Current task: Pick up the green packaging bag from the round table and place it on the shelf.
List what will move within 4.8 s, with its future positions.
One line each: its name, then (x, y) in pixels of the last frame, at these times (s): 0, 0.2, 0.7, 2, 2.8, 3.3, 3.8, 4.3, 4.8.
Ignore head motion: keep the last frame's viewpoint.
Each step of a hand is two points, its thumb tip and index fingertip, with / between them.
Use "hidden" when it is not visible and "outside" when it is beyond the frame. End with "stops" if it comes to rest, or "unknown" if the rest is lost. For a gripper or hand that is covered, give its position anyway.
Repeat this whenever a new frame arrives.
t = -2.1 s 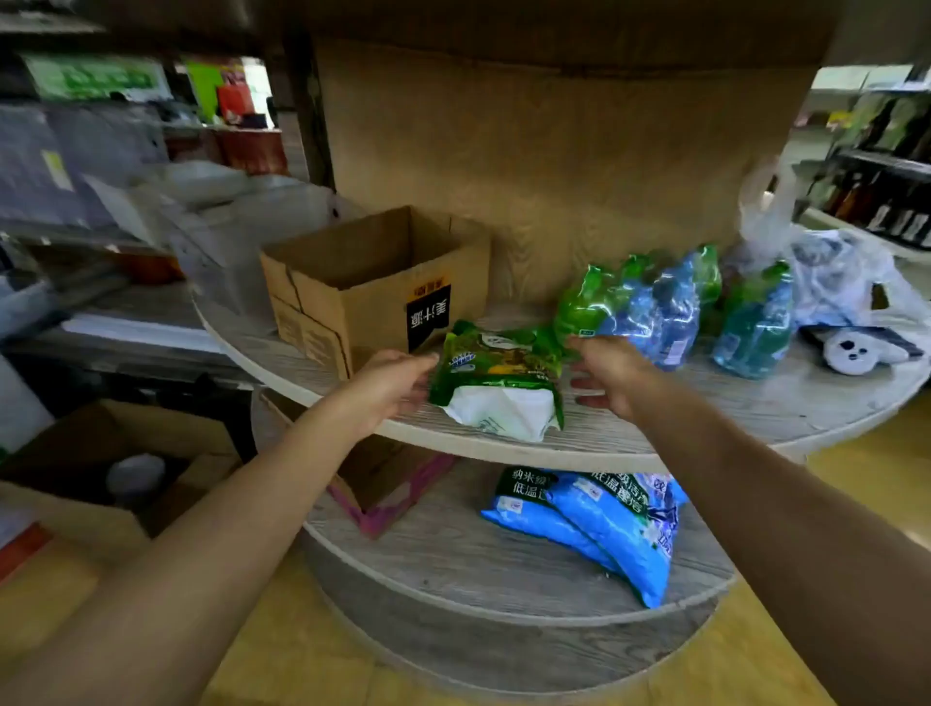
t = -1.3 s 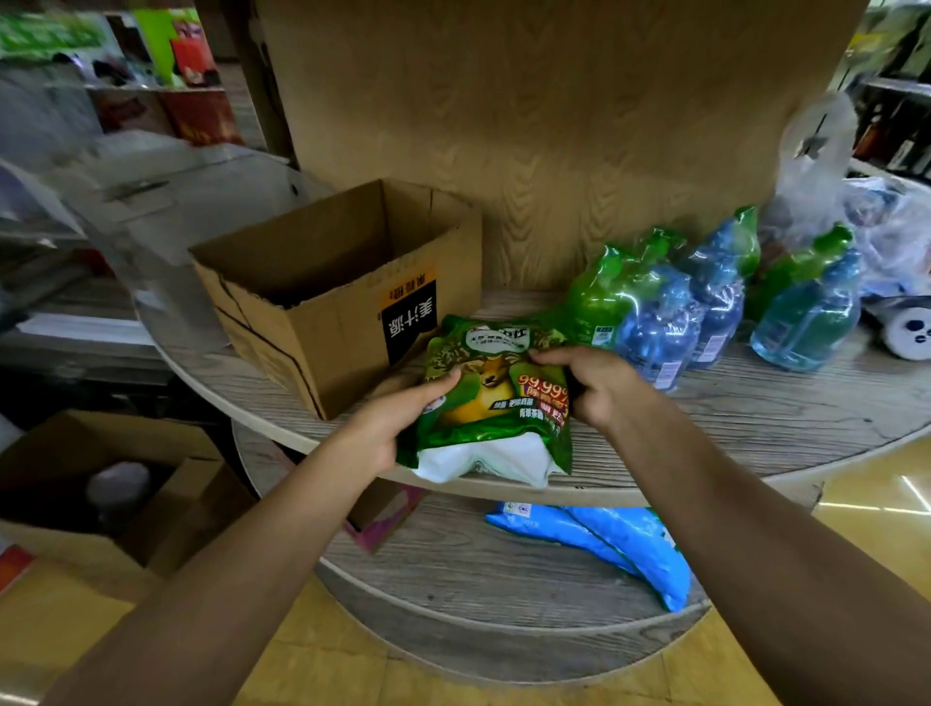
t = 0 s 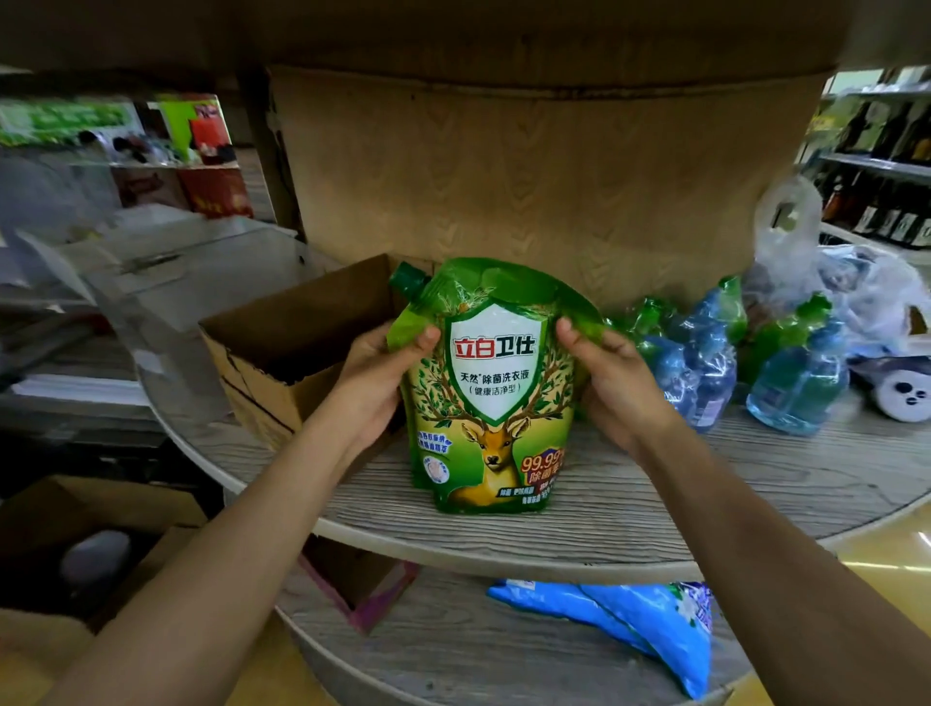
green detergent pouch with deer picture: (495, 387) (496, 387) (498, 386) (504, 397) outside hidden hidden hidden hidden
left hand: (437, 331)/(447, 326) (435, 297)/(447, 311) (463, 501)/(456, 433) (469, 540)/(464, 483) outside unknown
right hand: (556, 328)/(540, 326) (559, 291)/(537, 303) (536, 487)/(524, 417) (545, 365)/(549, 359) unknown

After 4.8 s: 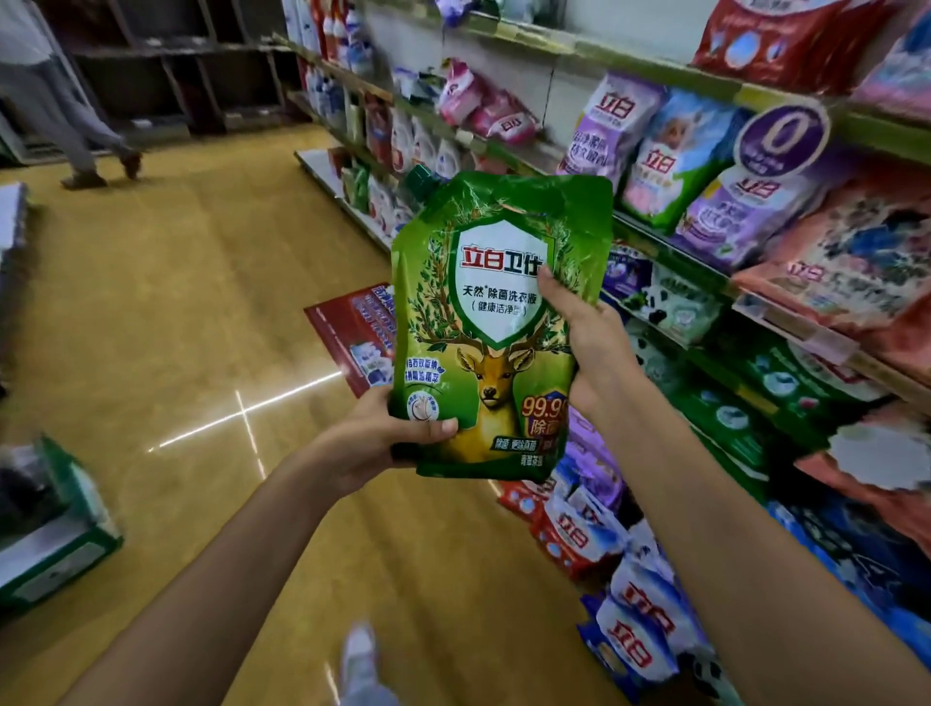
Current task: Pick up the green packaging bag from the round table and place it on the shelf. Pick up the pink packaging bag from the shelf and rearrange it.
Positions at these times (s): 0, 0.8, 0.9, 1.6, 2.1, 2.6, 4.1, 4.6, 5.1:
green detergent pouch with deer picture: (496, 326) (463, 108) (475, 95) (567, 15) outside outside outside stops
left hand: (456, 436)/(451, 400) (427, 157)/(432, 149) (438, 138)/(446, 135) (518, 54)/(531, 57) outside (638, 28)/(650, 17) (668, 35)/(679, 9) outside outside
right hand: (528, 266)/(533, 282) (479, 72)/(486, 83) (489, 56)/(497, 71) outside outside outside outside outside outside

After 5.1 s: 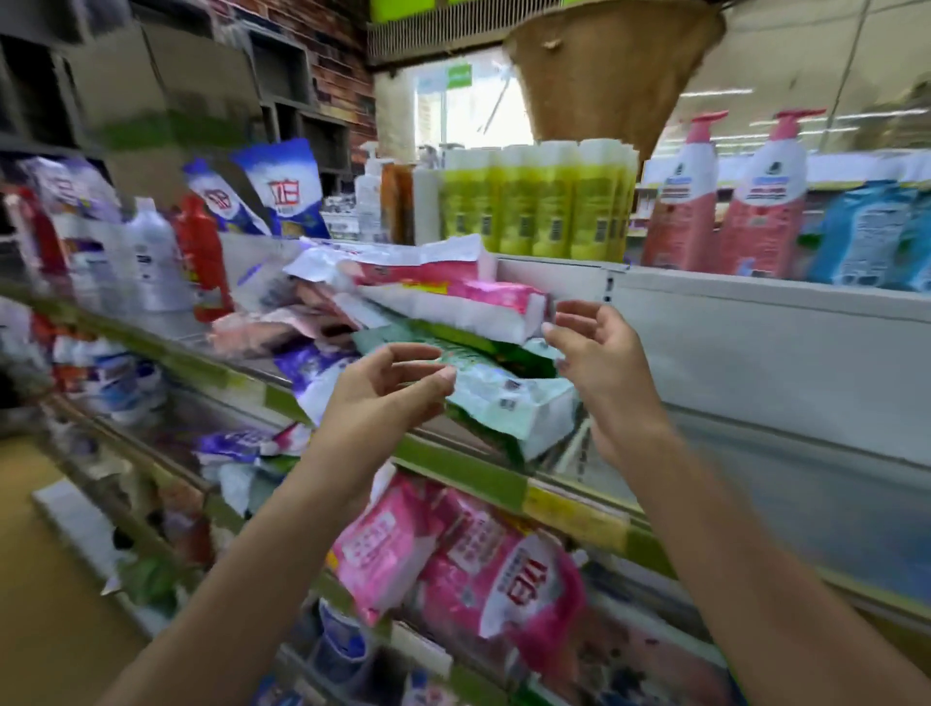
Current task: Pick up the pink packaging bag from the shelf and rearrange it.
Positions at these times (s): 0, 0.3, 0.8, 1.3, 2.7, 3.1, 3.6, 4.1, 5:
pink detergent pouch: (404, 262) (404, 262) (417, 273) (424, 252) (468, 209) (475, 273) (621, 565) outside (678, 559)
left hand: (450, 378)/(445, 362) (337, 343)/(342, 334) (305, 299)/(315, 299) (301, 266)/(314, 268) (375, 276)/(391, 262) (371, 329)/(397, 307) outside/(490, 644) outside (638, 641)/(644, 601)
right hand: (542, 323)/(552, 305) (473, 277)/(483, 262) (388, 265)/(396, 226) (378, 207)/(381, 207) (494, 147)/(464, 165) (441, 262)/(457, 247) (626, 613)/(654, 514) outside (708, 578)/(708, 554)

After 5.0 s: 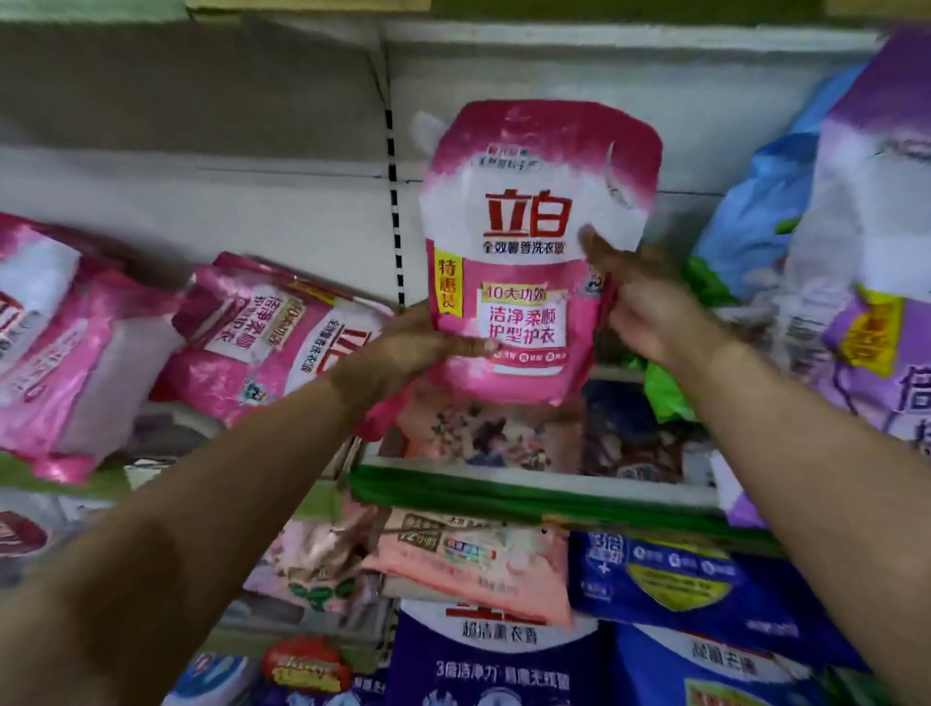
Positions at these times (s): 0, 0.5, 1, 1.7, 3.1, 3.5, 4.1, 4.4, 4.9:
pink detergent pouch: (529, 253) (543, 238) (553, 232) (536, 273) stops
pink detergent pouch: (65, 357) (65, 357) (65, 357) (65, 357) (74, 347) (57, 302) (44, 353) outside outside
left hand: (496, 353)/(497, 317) (514, 349)/(499, 300) (518, 346)/(496, 300) (371, 393)/(356, 382) outside outside outside outside outside
right hand: (568, 241)/(562, 231) (611, 230)/(589, 239) (614, 221)/(592, 232) (485, 321)/(504, 330) (58, 311)/(97, 290) (53, 269)/(75, 252) (24, 327)/(50, 329) outside outside

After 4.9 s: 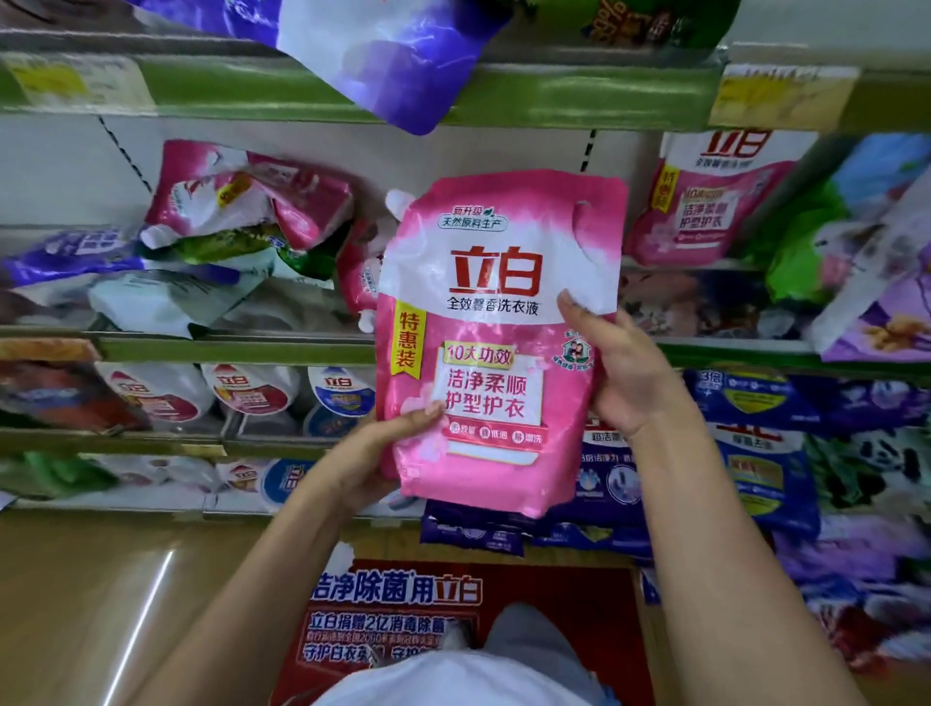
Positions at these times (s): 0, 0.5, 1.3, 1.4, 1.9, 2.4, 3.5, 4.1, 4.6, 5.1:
pink detergent pouch: (495, 342) (544, 354) (740, 264) (748, 245) (730, 215) (729, 197) (738, 211) stops
pink detergent pouch: (364, 265) (364, 265) (364, 265) (364, 265) (364, 265) (364, 265) (364, 265) (515, 253) (516, 251) (539, 296)
left hand: (451, 435)/(456, 415) (503, 437)/(500, 410) (714, 352)/(697, 317) (724, 326)/(700, 298) (683, 312)/(676, 270) (675, 295)/(665, 252) (590, 285)/(564, 276) (436, 256)/(419, 251) (490, 246)/(450, 255) (464, 277)/(451, 307)
right hand: (551, 306)/(535, 293) (615, 319)/(592, 307) (812, 221)/(798, 227) (822, 191)/(795, 199) (778, 228)/(765, 213) (737, 266)/(735, 241) (700, 281)/(704, 278) (549, 300)/(555, 304) (566, 281)/(552, 282) (564, 291)/(564, 284)

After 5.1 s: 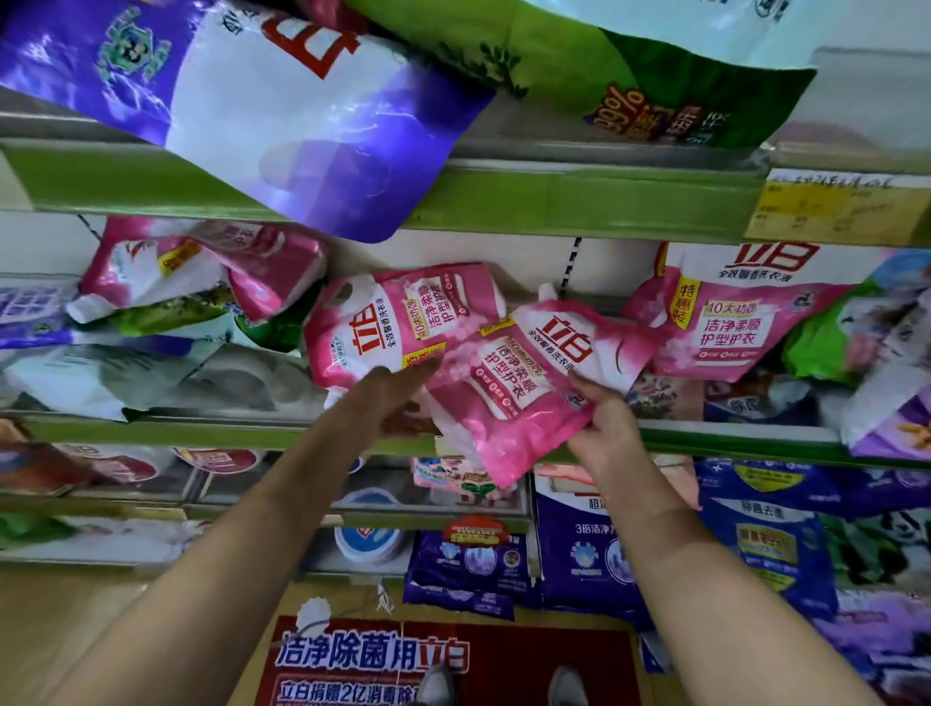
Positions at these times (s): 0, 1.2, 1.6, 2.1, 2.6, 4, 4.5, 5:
pink detergent pouch: (531, 381) (538, 389) (562, 462) (746, 542) (804, 572) (749, 299) (742, 305) (737, 304)
left hand: (445, 360)/(430, 393) (484, 497)/(486, 447) (514, 571)/(513, 511) outside/(660, 604) outside/(753, 663) (701, 435)/(688, 378) (674, 436)/(671, 386) (631, 409)/(650, 392)
right hand: (559, 378)/(560, 363) (577, 379)/(561, 374) (603, 465)/(594, 444) (834, 567)/(781, 529) (907, 598)/(857, 554) (831, 335)/(799, 314) (824, 378)/(782, 341) (769, 418)/(776, 412)

